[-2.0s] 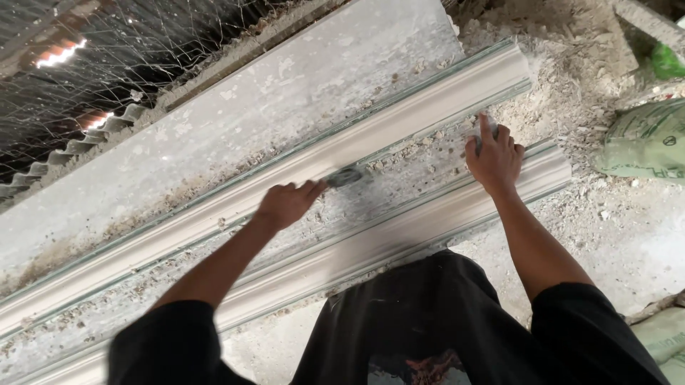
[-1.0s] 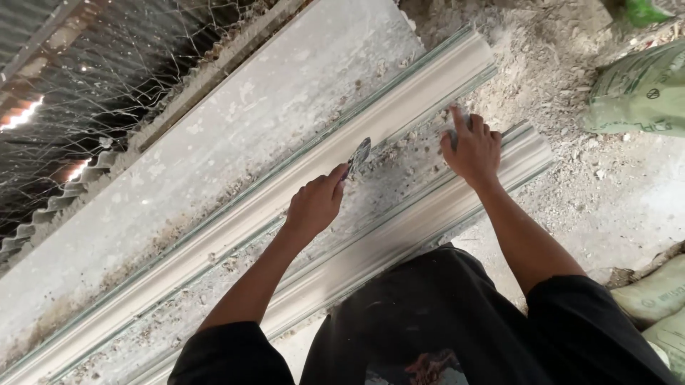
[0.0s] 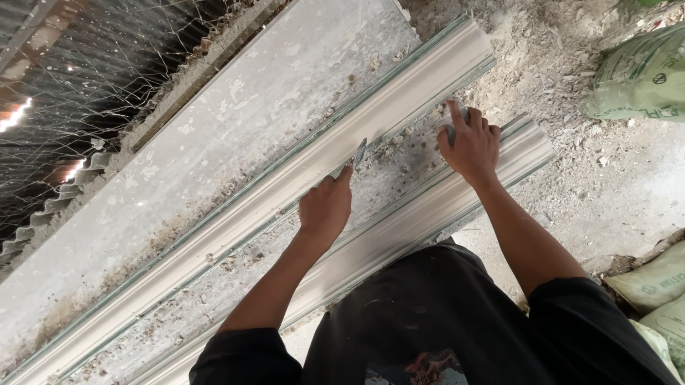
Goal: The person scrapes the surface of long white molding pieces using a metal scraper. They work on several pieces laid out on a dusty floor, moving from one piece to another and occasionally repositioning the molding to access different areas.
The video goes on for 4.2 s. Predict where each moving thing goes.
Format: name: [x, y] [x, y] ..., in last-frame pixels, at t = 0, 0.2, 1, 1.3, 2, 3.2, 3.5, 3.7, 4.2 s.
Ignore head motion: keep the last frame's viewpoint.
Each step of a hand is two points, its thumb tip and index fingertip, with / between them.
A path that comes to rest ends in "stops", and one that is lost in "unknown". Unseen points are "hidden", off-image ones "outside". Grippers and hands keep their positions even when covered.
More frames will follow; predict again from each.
metal scraper with purple and yellow handle: [355, 160] [358, 154] [358, 160] [358, 155] [357, 158] [403, 127] [378, 153] stops
left hand: [345, 187]/[348, 167] [346, 180]/[353, 160] [343, 178]/[346, 161] [346, 172]/[348, 155] [345, 178]/[346, 161] [385, 144]/[385, 131] [345, 177]/[363, 154] stops

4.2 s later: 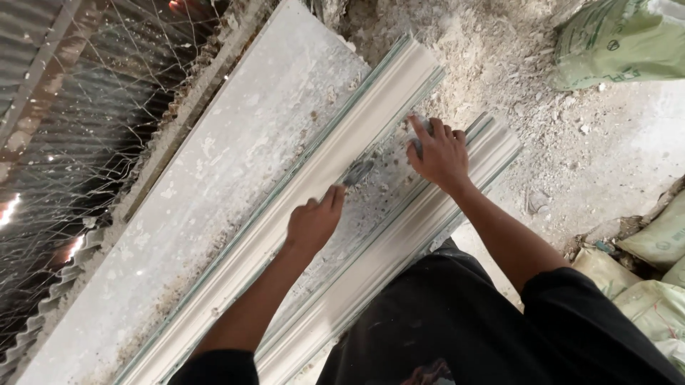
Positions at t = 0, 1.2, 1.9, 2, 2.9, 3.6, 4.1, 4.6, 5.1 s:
metal scraper with purple and yellow handle: [350, 180] [336, 175] [342, 167] [350, 158] [439, 81] [452, 38] [319, 48] [228, 224] outside
small gray-blue scraping plate: [420, 137] [418, 145] [417, 148] [418, 147] [419, 146] [415, 157] [412, 149] [407, 126] hidden
left hand: [324, 209]/[337, 184] [330, 194]/[324, 183] [333, 181]/[334, 168] [340, 170]/[341, 157] [424, 94]/[433, 78] [435, 50]/[432, 40] [302, 55]/[305, 56] [240, 243]/[239, 235] outside
right hand: [412, 145]/[412, 115] [411, 148]/[422, 114] [408, 148]/[421, 115] [410, 147]/[423, 114] [412, 150]/[426, 120] [406, 158]/[426, 127] [402, 157]/[421, 123] [401, 128]/[404, 104] unknown

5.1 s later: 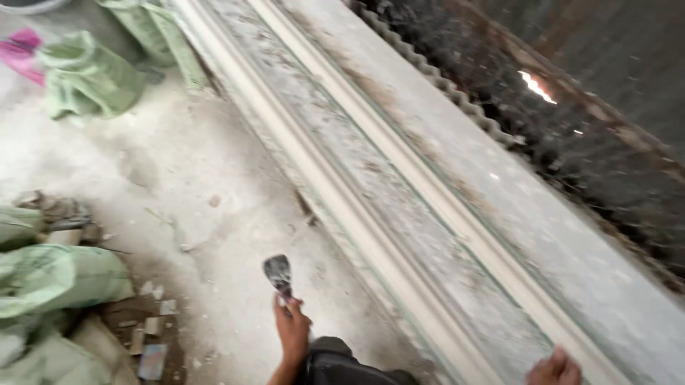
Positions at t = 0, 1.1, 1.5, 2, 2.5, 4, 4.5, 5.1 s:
metal scraper with purple and yellow handle: [281, 284] [90, 157] [119, 28] outside outside outside outside outside
left hand: [295, 300]/[280, 291] [89, 158]/[103, 165] [112, 24]/[130, 36] outside outside outside outside outside

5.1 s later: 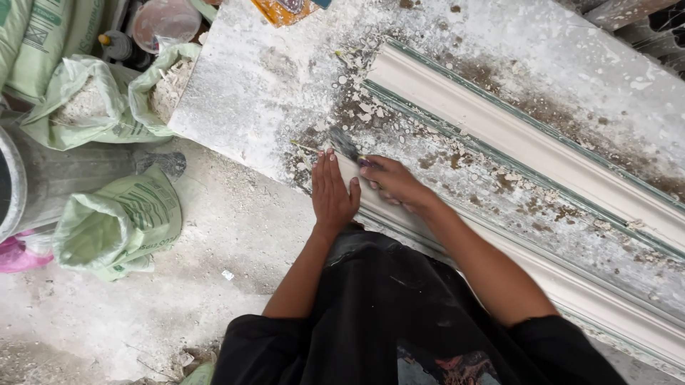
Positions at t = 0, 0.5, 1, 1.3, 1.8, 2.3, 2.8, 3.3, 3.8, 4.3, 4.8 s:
metal scraper with purple and yellow handle: [354, 154] [368, 160] [390, 171] [358, 159] [385, 171] [335, 173] [340, 155] [369, 170] [322, 159] [334, 170] [414, 213]
left hand: [352, 177]/[332, 154] [352, 178]/[330, 156] [351, 179]/[329, 156] [349, 180]/[328, 158] [346, 180]/[325, 158] [342, 196]/[350, 188] [321, 166]/[320, 157] [358, 171]/[357, 166] [293, 149]/[319, 149] [303, 158]/[337, 160] [391, 204]/[403, 201]
right hand: [369, 174]/[366, 167] [381, 173]/[377, 172] [398, 181]/[393, 177] [372, 174]/[370, 164] [392, 182]/[391, 173] [352, 215]/[354, 179] [472, 280]/[462, 281] [482, 275]/[504, 293] [467, 267]/[495, 292] [458, 270]/[495, 291] [456, 271]/[494, 291]

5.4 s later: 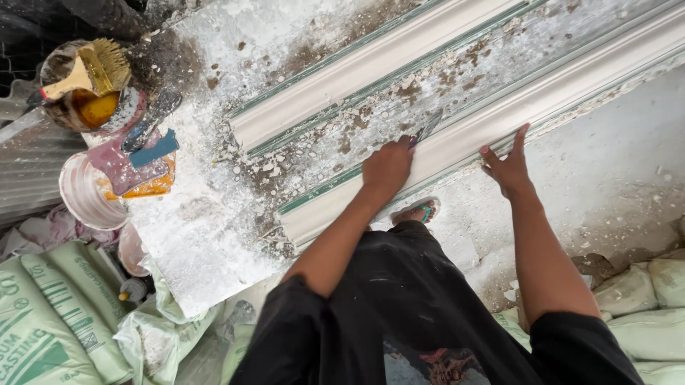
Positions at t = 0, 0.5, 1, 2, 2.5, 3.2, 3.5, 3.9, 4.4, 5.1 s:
metal scraper with purple and yellow handle: [421, 134] [287, 193] [436, 111] [386, 163] [458, 119] [457, 109] [429, 123] [536, 68] [463, 114] [496, 106]
left hand: [407, 151]/[403, 144] [279, 205]/[276, 193] [420, 126]/[419, 115] [367, 175]/[381, 153] [440, 133]/[443, 122] [448, 126]/[440, 119] [423, 137]/[412, 129] [519, 80]/[514, 82] [439, 129]/[450, 111] [472, 119]/[480, 103]
right hand: [483, 149]/[531, 125] [479, 147]/[528, 122] [528, 119]/[576, 94] [563, 93]/[623, 51] [568, 94]/[626, 53] [568, 95]/[626, 55] [567, 96]/[630, 54] [568, 96]/[625, 57] [561, 96]/[619, 54] [671, 39]/outside

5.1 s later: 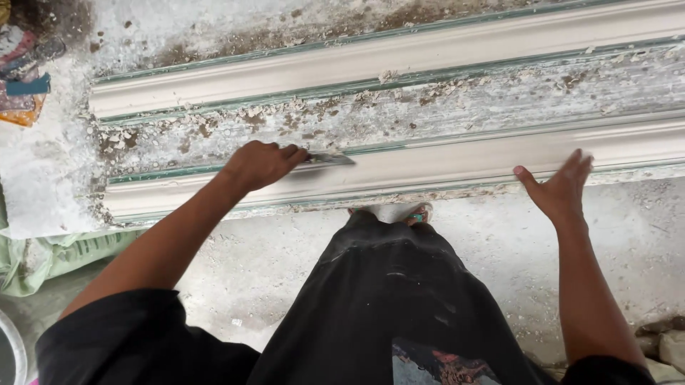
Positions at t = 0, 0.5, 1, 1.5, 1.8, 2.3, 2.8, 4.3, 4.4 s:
metal scraper with purple and yellow handle: [317, 159] [400, 157] [455, 154] [268, 145] [380, 143] [245, 147] [462, 144] [480, 152] [456, 147]
left hand: [284, 160]/[302, 150] [369, 159]/[377, 151] [435, 161]/[439, 158] [265, 152]/[268, 147] [366, 152]/[362, 147] [240, 155]/[242, 148] [438, 147]/[433, 149] [459, 161]/[450, 152] [443, 161]/[435, 152]
right hand: [517, 171]/[585, 152] [513, 178]/[589, 160] [513, 179]/[589, 164] [516, 179]/[592, 162] [519, 179]/[595, 164] [519, 181]/[596, 167] [515, 185]/[586, 173] [612, 186]/outside [616, 186]/outside

